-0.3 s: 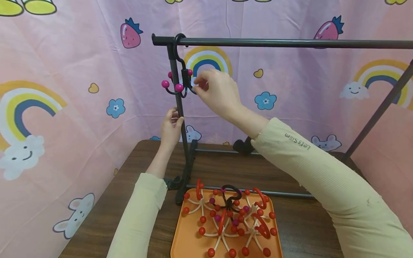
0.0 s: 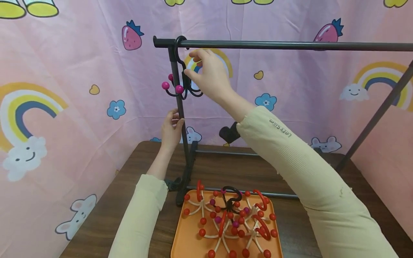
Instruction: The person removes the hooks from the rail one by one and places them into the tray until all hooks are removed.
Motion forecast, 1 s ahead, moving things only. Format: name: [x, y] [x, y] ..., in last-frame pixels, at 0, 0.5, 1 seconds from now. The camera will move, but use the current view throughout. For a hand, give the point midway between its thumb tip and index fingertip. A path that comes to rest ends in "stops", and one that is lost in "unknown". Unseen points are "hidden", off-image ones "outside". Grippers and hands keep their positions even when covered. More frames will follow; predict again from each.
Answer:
right hand: [181, 63] [169, 62] [166, 61]

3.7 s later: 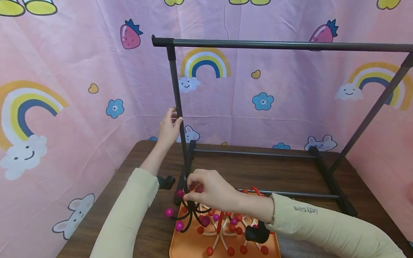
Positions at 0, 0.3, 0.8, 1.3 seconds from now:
black multi-prong hook with magenta balls: [191, 206] [189, 221] [189, 237] [191, 239]
right hand: [180, 194] [178, 213] [179, 232] [185, 237]

